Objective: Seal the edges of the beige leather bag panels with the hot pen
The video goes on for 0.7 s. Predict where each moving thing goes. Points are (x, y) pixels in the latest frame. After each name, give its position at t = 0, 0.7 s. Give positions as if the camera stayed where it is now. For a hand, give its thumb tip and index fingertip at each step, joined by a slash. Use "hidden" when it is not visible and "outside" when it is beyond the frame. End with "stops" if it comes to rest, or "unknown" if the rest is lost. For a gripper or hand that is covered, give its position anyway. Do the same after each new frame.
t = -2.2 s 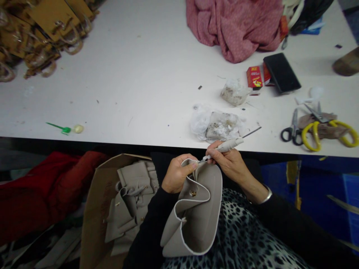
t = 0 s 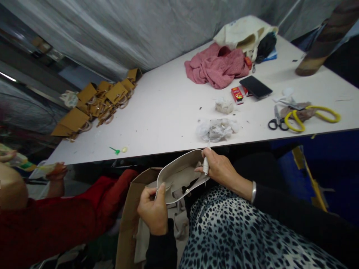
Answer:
white hot pen: (206, 165) (214, 161)
right hand: (198, 168)/(203, 158) (202, 161)/(210, 159)

